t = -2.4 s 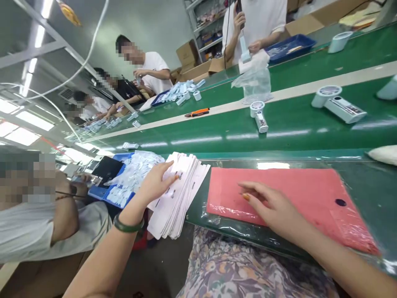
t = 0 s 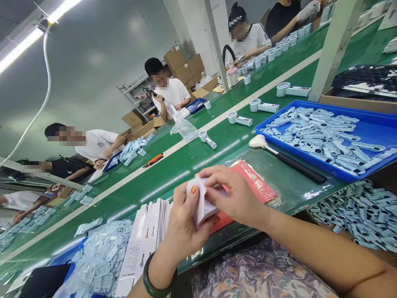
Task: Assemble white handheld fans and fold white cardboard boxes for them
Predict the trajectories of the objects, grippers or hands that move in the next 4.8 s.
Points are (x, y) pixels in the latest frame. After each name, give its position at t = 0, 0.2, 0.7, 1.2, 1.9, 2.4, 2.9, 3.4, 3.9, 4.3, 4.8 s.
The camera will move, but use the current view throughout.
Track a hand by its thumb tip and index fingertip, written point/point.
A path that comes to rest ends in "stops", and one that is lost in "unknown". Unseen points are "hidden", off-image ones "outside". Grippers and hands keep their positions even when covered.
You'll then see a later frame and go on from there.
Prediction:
white cardboard fan box: (202, 201) (186, 190) (195, 194) (199, 188) (199, 171) (195, 167) (195, 145) (197, 134) (203, 130) stops
white cardboard fan box: hidden hidden hidden hidden hidden hidden (138, 240) (138, 240) (137, 245) (142, 257) (195, 257)
left hand: (209, 212)/(198, 187) (207, 197)/(191, 180) (192, 195)/(184, 183) (200, 186)/(193, 170) (173, 179)/(183, 153) (203, 181)/(183, 156) (189, 166)/(196, 165) (162, 248)/(145, 233) (168, 255)/(161, 235) (156, 241)/(154, 222) outside/(208, 247)
right hand: (203, 188)/(203, 194) (201, 179)/(186, 146) (201, 211)/(186, 174) (205, 203)/(192, 170) (209, 185)/(201, 143) (205, 180)/(194, 144) (195, 150)/(202, 142) (196, 151)/(200, 141) (165, 211)/(169, 212) (190, 231)/(178, 216) (223, 247)/(227, 240)

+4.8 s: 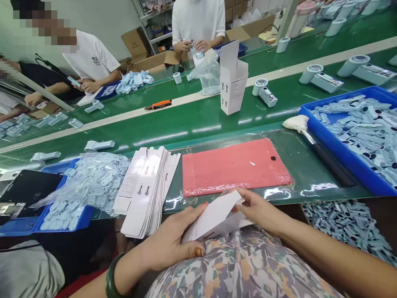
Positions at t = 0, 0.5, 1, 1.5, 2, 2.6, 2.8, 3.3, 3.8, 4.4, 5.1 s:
white cardboard fan box: (216, 217) (228, 182) (247, 162) (212, 140) (224, 157) (227, 153) (225, 148) (234, 134) (217, 103) (240, 85) (255, 80)
white cardboard fan box: hidden hidden hidden hidden hidden hidden hidden hidden (136, 164) (136, 164) (128, 188)
left hand: (204, 253)/(209, 204) (210, 209)/(194, 162) (219, 181)/(220, 150) (227, 172)/(199, 142) (220, 155)/(215, 138) (204, 137)/(211, 116) (194, 128)/(213, 108) (240, 149)/(213, 113) (208, 127)/(209, 129) (161, 191)/(145, 173) (146, 187)/(138, 170)
right hand: (226, 209)/(227, 203) (238, 194)/(225, 182) (256, 147)/(240, 147) (230, 177)/(244, 79) (228, 173)/(229, 130) (230, 175)/(242, 124) (233, 189)/(246, 120) (254, 145)/(253, 97) (219, 105)/(229, 98) (228, 114)/(236, 106) (178, 162)/(175, 166)

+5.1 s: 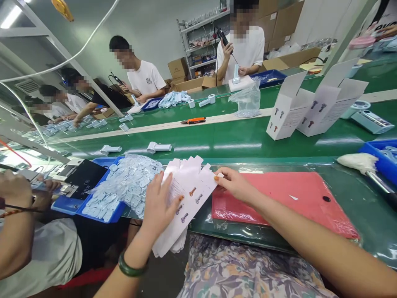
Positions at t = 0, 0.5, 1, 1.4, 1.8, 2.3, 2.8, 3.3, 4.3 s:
white cardboard fan box: (186, 197) (196, 191) (264, 237) (328, 286) hidden hidden hidden hidden (323, 172)
left hand: (179, 195)/(174, 177) (182, 175)/(178, 162) (230, 249)/(228, 202) (263, 296)/(265, 227) (256, 223)/(240, 169) (287, 217)/(327, 181) (316, 206)/(342, 177) (291, 185)/(276, 157) (259, 154)/(275, 136)
right hand: (212, 177)/(208, 180) (219, 166)/(210, 158) (264, 248)/(259, 238) (276, 262)/(262, 249) (351, 231)/(328, 196) (332, 190)/(340, 155) outside (284, 204)/(313, 165) (314, 213)/(319, 150)

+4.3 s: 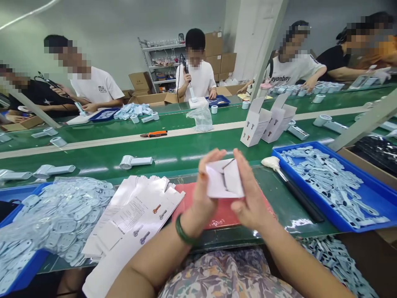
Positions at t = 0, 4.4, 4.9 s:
white cardboard fan box: (223, 179) (269, 155) (252, 119)
left hand: (199, 167)/(215, 151) (198, 159)/(202, 149) (223, 139)/(216, 135)

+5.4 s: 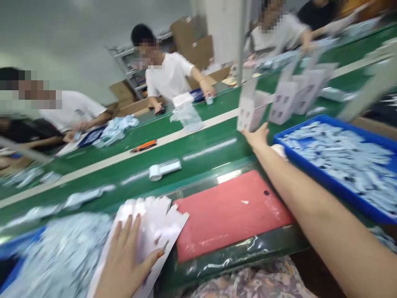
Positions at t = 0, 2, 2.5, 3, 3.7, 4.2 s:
white cardboard fan box: (252, 108) (288, 98) stops
white cardboard fan box: (149, 244) hidden (237, 261) (264, 277) hidden (248, 237)

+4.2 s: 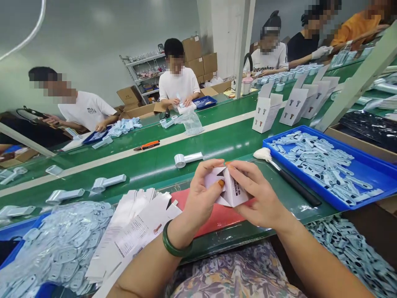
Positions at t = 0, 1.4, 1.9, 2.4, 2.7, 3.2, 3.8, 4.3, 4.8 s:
white cardboard fan box: (226, 186) (214, 140) (245, 108) (255, 116) stops
white cardboard fan box: hidden hidden hidden (146, 228) (158, 239) (169, 281) (190, 284) (203, 271) (190, 214)
left hand: (226, 183)/(221, 165) (200, 150)/(188, 138) (202, 162)/(193, 150) (154, 227)/(145, 212) (156, 228)/(147, 209) (169, 251)/(169, 225) outside/(195, 240) outside/(203, 245) (197, 237)/(179, 187)
right hand: (232, 196)/(227, 170) (248, 180)/(241, 164) (237, 124)/(250, 113) (222, 145)/(226, 135) (177, 210)/(177, 205) (209, 254)/(196, 246) outside/(202, 283) (208, 258)/(208, 254) (228, 219)/(216, 218)

